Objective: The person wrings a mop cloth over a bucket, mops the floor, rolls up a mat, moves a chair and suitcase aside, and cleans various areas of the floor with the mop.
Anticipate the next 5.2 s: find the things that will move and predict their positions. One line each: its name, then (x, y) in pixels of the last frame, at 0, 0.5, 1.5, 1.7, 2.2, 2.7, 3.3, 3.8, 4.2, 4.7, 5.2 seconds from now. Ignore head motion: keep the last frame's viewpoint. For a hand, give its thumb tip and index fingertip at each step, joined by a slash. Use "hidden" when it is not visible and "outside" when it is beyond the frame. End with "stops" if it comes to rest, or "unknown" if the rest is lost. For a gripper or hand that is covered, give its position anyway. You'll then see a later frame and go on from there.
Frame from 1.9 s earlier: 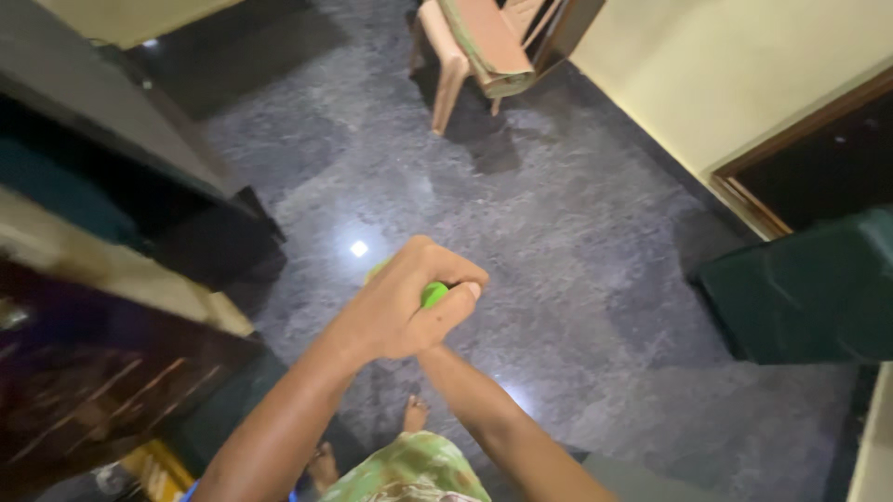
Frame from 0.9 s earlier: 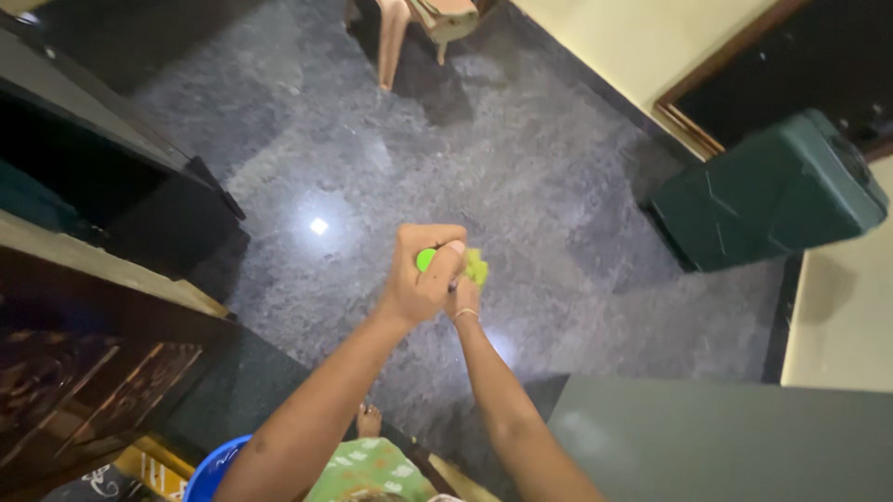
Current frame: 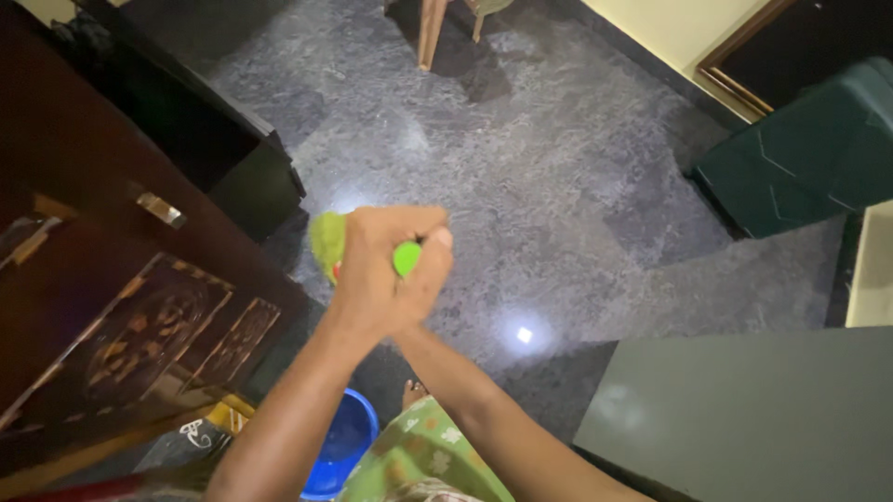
mop with blue handle and green head: (400, 259) (487, 224) (381, 355) (332, 311) (439, 289) (479, 379) outside outside outside outside outside
left hand: (447, 232)/(419, 256) (582, 185)/(559, 216) (406, 417)/(412, 404) (366, 336)/(341, 354) (429, 266)/(423, 297) (453, 410)/(428, 409) outside outside outside outside outside
right hand: (391, 260)/(377, 249) (465, 272)/(474, 269) (331, 321)/(333, 320) (296, 324)/(304, 320) (430, 289)/(435, 288) (478, 347)/(477, 353) outside (354, 501)/outside outside outside (388, 486)/(387, 493)

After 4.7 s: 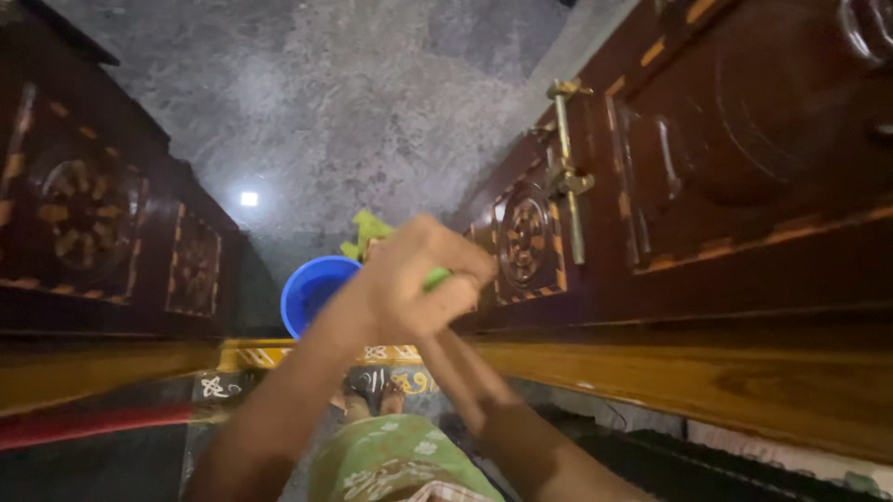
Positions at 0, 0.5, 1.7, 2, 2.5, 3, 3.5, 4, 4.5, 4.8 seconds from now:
mop with blue handle and green head: (398, 258) (395, 230) (372, 202) (413, 219) (411, 232) (417, 312) (406, 333) (423, 320) outside outside
blue plastic bucket: (318, 296) (318, 296) (334, 307) (343, 293) (334, 310) (327, 367) (350, 396) (336, 447) (330, 464) (330, 464)
left hand: (462, 288)/(443, 293) (454, 100)/(441, 141) (307, 319)/(292, 323) (323, 315)/(309, 325) (311, 339)/(305, 344) (308, 405)/(303, 410) (335, 424)/(327, 428) (320, 407)/(319, 399) outside outside
right hand: (396, 251)/(386, 263) (374, 243)/(378, 253) (357, 242)/(364, 251) (385, 248)/(390, 255) (381, 261)/(387, 270) (383, 325)/(387, 330) (380, 347)/(386, 349) (387, 339)/(393, 342) (391, 480)/(368, 469) outside

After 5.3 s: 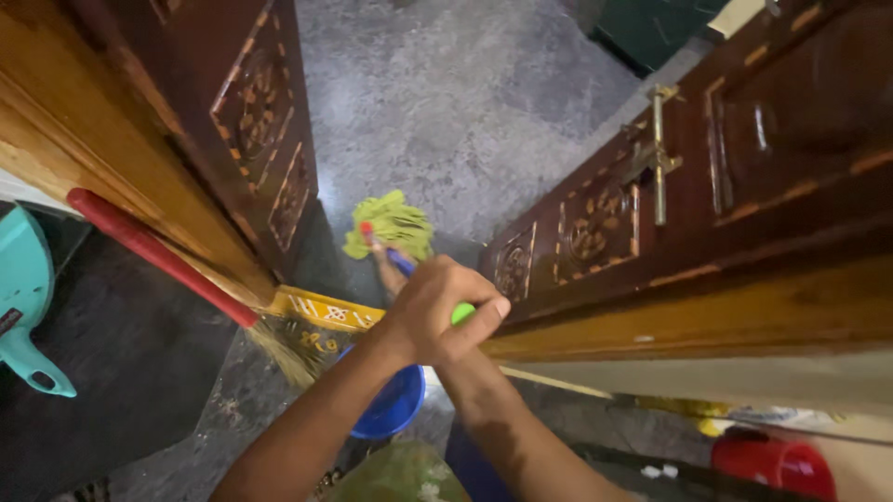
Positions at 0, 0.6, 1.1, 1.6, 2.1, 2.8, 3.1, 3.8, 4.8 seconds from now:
mop with blue handle and green head: (402, 264) (487, 222) (432, 282) (308, 278) (438, 250) (515, 235) (555, 206) (510, 258) (486, 373)
left hand: (502, 312)/(492, 311) (555, 199)/(525, 223) (461, 302)/(461, 295) (338, 294)/(336, 290) (472, 300)/(447, 296) (502, 164)/(541, 178) (470, 293)/(476, 243) (547, 290)/(536, 255) (523, 469)/(517, 438)
right hand: (427, 239)/(406, 237) (482, 223)/(467, 228) (450, 283)/(441, 285) (356, 286)/(338, 296) (428, 257)/(425, 260) (473, 261)/(491, 258) (528, 221)/(557, 216) (424, 311)/(443, 292) (411, 387)/(424, 369)

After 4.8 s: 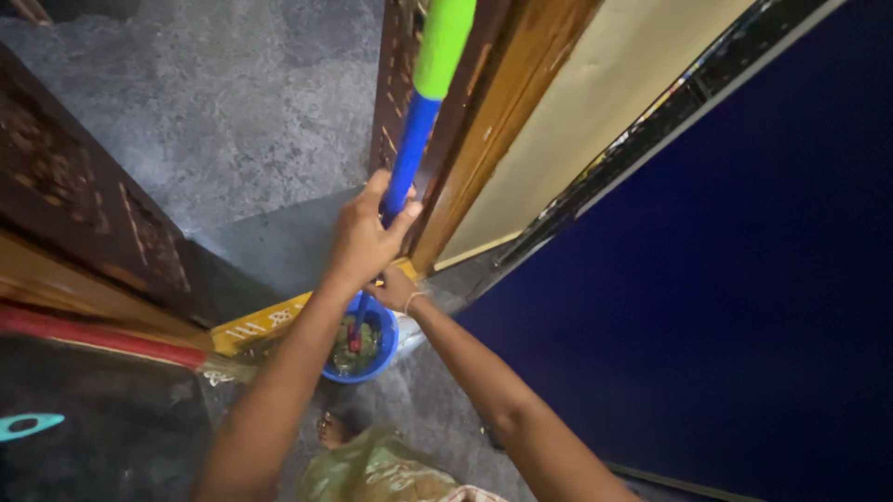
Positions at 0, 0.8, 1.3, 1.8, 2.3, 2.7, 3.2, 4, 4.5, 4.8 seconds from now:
mop with blue handle and green head: (391, 209) (412, 296) (487, 416) outside outside outside outside outside outside outside
blue plastic bucket: (357, 340) (381, 362) (439, 455) (453, 483) stops
left hand: (419, 199)/(406, 188) (446, 267)/(462, 246) (541, 423)/(549, 418) outside/(594, 500) outside/(542, 501) outside/(549, 499) (489, 491)/(507, 485) outside outside (520, 497)/(532, 498)
right hand: (361, 284)/(363, 267) (389, 331)/(397, 333) (454, 439)/(464, 425) outside outside/(525, 501) outside outside outside (489, 474)/(491, 461) outside

